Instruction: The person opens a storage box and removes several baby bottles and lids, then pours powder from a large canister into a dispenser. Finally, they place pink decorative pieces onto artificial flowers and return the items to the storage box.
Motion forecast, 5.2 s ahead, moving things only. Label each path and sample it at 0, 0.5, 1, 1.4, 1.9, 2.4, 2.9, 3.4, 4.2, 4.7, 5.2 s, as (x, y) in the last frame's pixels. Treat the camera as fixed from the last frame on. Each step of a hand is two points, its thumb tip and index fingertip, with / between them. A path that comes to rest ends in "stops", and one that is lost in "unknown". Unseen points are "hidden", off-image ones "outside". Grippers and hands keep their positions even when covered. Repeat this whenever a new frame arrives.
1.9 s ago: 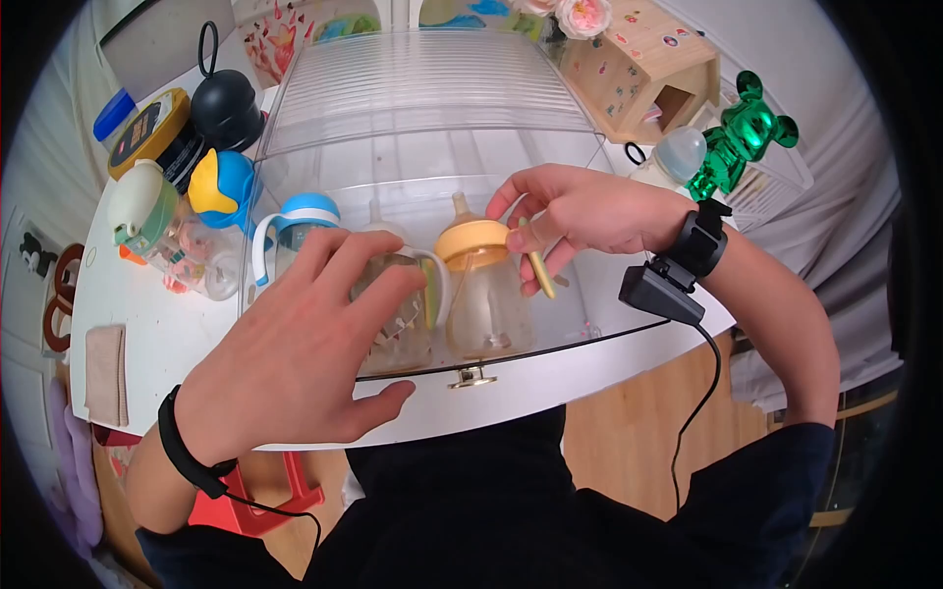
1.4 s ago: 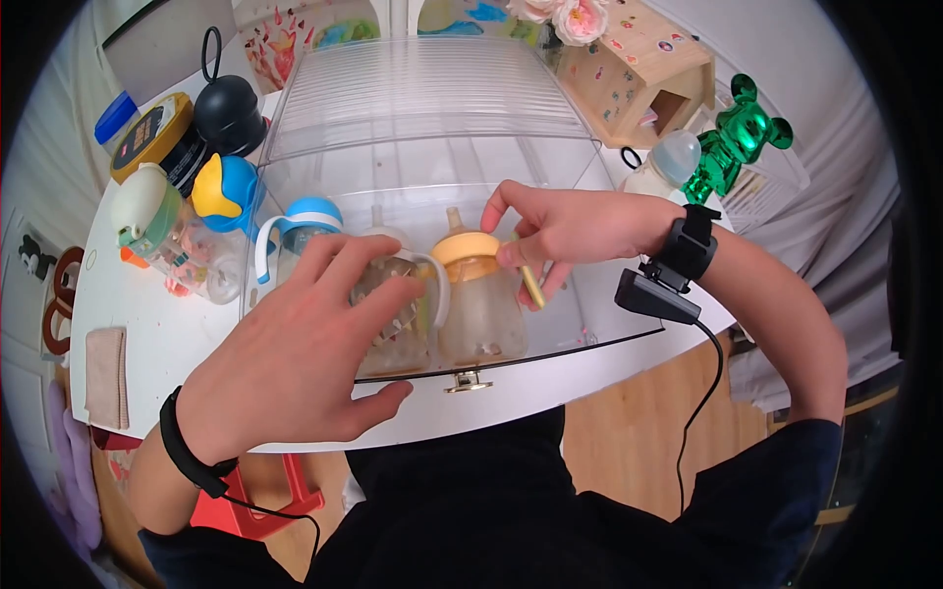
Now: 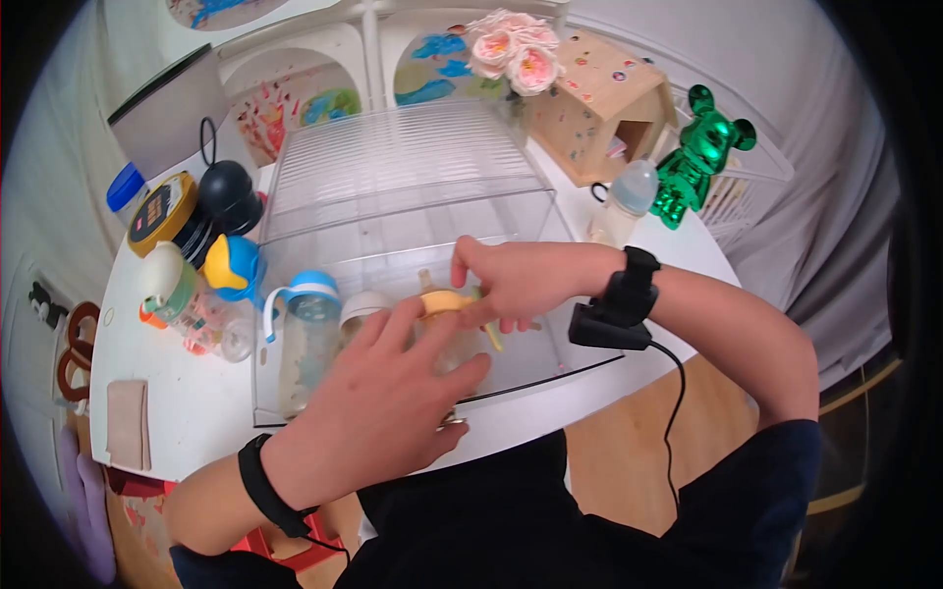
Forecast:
blue and yellow sippy cup: (243, 280) (243, 280) (243, 280) (241, 294) (221, 263) (510, 145) (541, 282) (527, 291) (517, 323) (514, 320) (526, 315)
left hand: (446, 425)/(478, 370) (449, 423)/(476, 368) (455, 412)/(465, 369) (445, 402)/(449, 378) (452, 414)/(470, 369) (446, 413)/(458, 371) (449, 425)/(476, 371) (448, 424)/(477, 372) (448, 422)/(480, 367) (432, 433)/(464, 364) (186, 310)/(146, 252)
right hand: (460, 321)/(469, 280) (612, 188)/(626, 180) (253, 267)/(246, 212) (228, 296)/(211, 231) (222, 280)/(213, 201) (608, 172)/(477, 24) (572, 286)/(528, 219) (552, 298)/(502, 251) (548, 314)/(495, 271) (516, 288)/(498, 263) (483, 407)/(462, 320)

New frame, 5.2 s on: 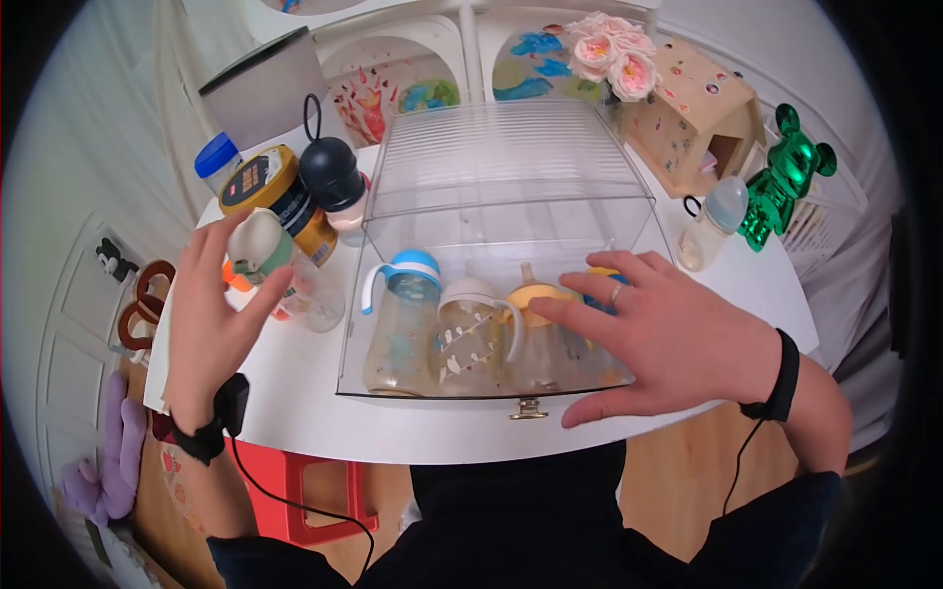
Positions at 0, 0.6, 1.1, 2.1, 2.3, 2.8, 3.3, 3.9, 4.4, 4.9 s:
clear bottle with green and white lid: (286, 272) (286, 272) (286, 272) (286, 272) (286, 272) (286, 272) (281, 271) (541, 230) (564, 237) (560, 245)
clear bottle with blue and white lid: (404, 322) (404, 322) (404, 322) (418, 339) stops
clear drawer with gold knob: (513, 317) (520, 323) (527, 334) stops
left hand: (283, 274)/(244, 214) (403, 415)/(382, 342) (419, 441)/(416, 359) (450, 323)/(433, 275) (436, 319)/(436, 274) (316, 293)/(290, 235) (286, 266)/(251, 222) (500, 295)/(506, 178) (511, 268)/(528, 224) (491, 249)/(482, 239)
right hand: (571, 401)/(564, 313) (564, 405)/(561, 394) (588, 410)/(580, 404) (561, 420)/(563, 403) (555, 423)/(572, 400) (556, 417)/(551, 370) (556, 428)/(573, 403) (691, 267)/(703, 252) (657, 266)/(668, 247) (654, 290)/(647, 266)

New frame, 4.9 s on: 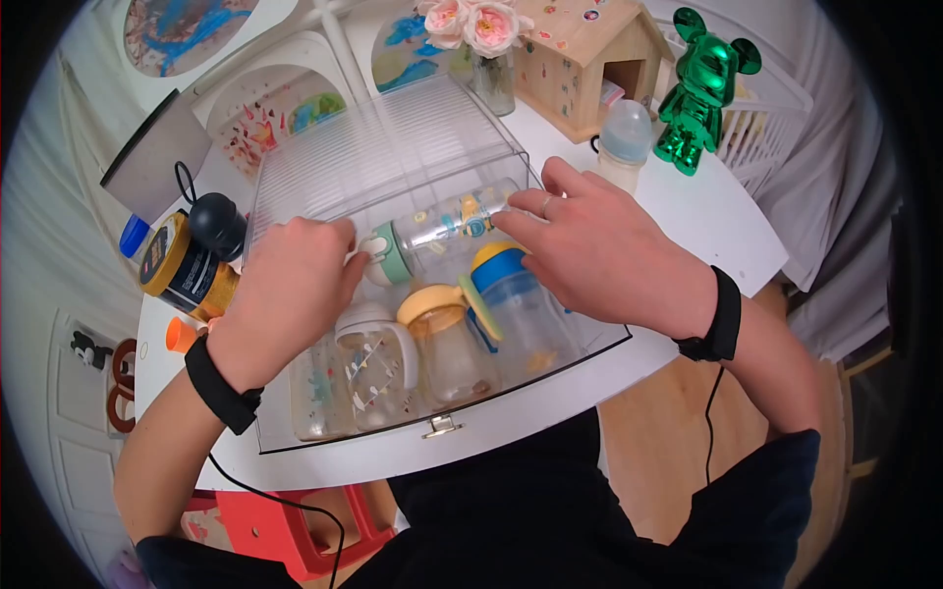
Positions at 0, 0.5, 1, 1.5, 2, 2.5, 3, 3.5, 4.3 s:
baby bottle with pale blue cap: (622, 149) (622, 149) (615, 159) (559, 80) (350, 268) (336, 269) (354, 267) (357, 267) (348, 268)
left hand: (353, 262)/(344, 255) (332, 295)/(347, 279) (338, 362)/(329, 314) (322, 378)/(312, 328) (316, 376)/(307, 332) (316, 378)/(312, 349) (320, 392)/(325, 367) stops
right hand: (546, 256)/(527, 232) (543, 250)/(510, 227) (626, 163)/(613, 108) (597, 170)/(603, 56) (379, 312)/(367, 255) (349, 315)/(313, 248) (347, 293)/(342, 240) (345, 268)/(347, 249) (337, 281)/(365, 249)

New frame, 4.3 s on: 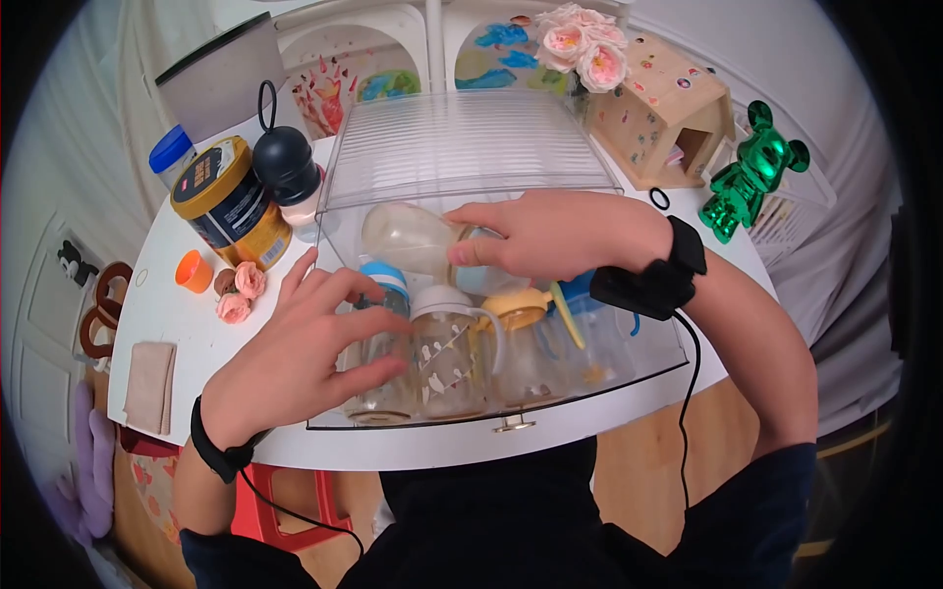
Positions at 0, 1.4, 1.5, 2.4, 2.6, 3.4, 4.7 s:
baby bottle with pale blue cap: (439, 247) (466, 254) (468, 252) (468, 265) (470, 256) (442, 202) (442, 202)
clear drawer with gold knob: (492, 328) (492, 328) (492, 328) (492, 328) (492, 328) (492, 328) (480, 305)
left hand: (390, 371)/(405, 337) (493, 304)/(486, 226) (493, 304)/(483, 224) (464, 313)/(485, 229) (471, 315)/(492, 237) (379, 315)/(348, 216) (463, 387)/(418, 373)
right hand: (453, 256)/(464, 233) (582, 205)/(557, 143) (580, 205)/(557, 143) (583, 203)/(555, 147) (583, 203)/(556, 144) (591, 208)/(593, 169) (596, 190)/(598, 171)

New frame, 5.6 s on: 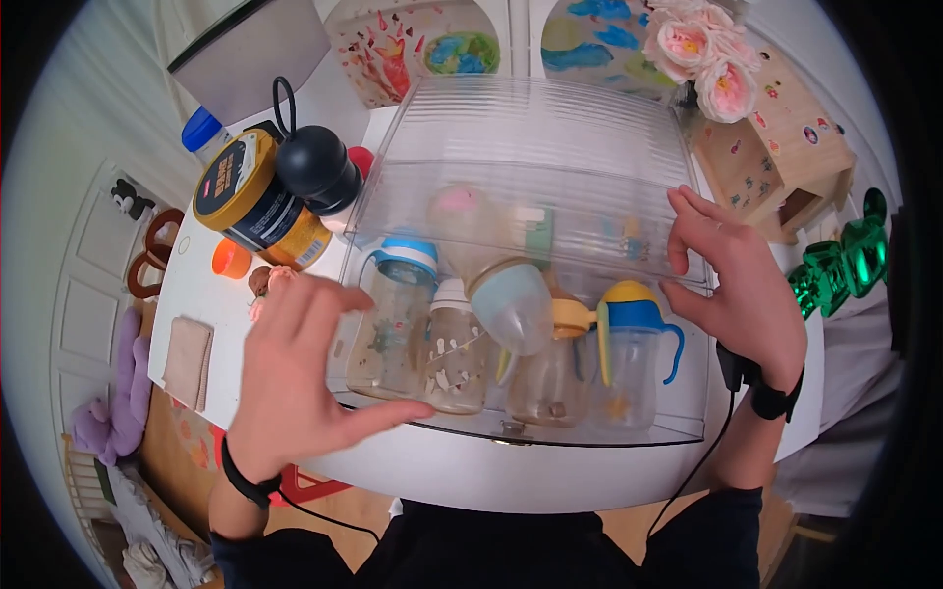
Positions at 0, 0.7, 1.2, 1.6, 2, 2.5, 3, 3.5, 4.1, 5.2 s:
baby bottle with pale blue cap: (491, 271) (491, 271) (501, 274) (501, 273) (503, 260) (491, 276) (490, 260) (492, 229) (510, 105) (510, 105)
clear ribbed storage box: (533, 187) (538, 183) (556, 180) (560, 180) (560, 180) (564, 185) (563, 185) (566, 187) (543, 188) (531, 170)
clear drawer with gold knob: (519, 339) (519, 339) (519, 339) (519, 339) (519, 339) (519, 339) (520, 337) (526, 316) (522, 316) (536, 215)
left hand: (418, 409)/(359, 309) (451, 361)/(429, 235) (510, 310)/(477, 236) (519, 308)/(479, 234) (526, 276)/(481, 225) (520, 313)/(484, 236) (527, 295)/(492, 228) (530, 265)/(498, 220) (420, 379)/(437, 224) (473, 262)/(414, 221)
right hand: (677, 281)/(695, 265) (661, 280)/(692, 263) (671, 278)/(693, 259) (679, 270)/(694, 264) (676, 270)/(692, 262) (682, 272)/(695, 259) (681, 268)/(695, 261) (677, 274)/(698, 259) (635, 426)/(651, 272) (644, 255)/(673, 230)

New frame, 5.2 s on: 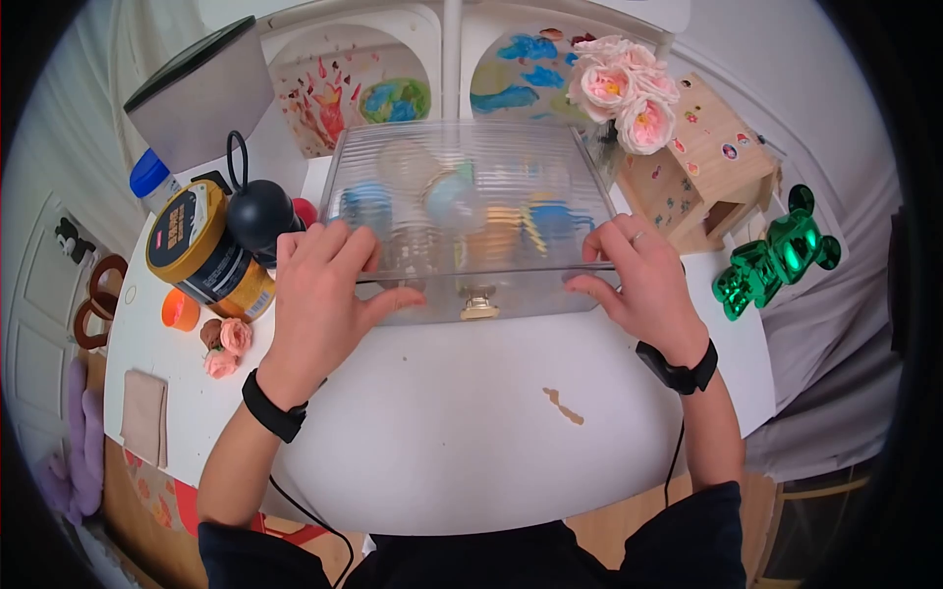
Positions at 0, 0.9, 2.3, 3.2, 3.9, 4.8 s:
clear ribbed storage box: (464, 218) (469, 176) stops
clear drawer with gold knob: (470, 258) (473, 211) stops
powder dispenser with black looped lid: (265, 224) (265, 224) (343, 301) (468, 304) (464, 316) (460, 315)
left hand: (416, 305)/(361, 272) (379, 247)/(378, 208) (358, 325)/(310, 263) (508, 339)/(491, 252) (487, 369)/(491, 244) (459, 365)/(491, 254)
right hand: (572, 283)/(597, 258) (563, 231)/(584, 203) (548, 260)/(557, 223) (461, 369)/(454, 273) (456, 380)/(462, 285) (450, 380)/(446, 257)

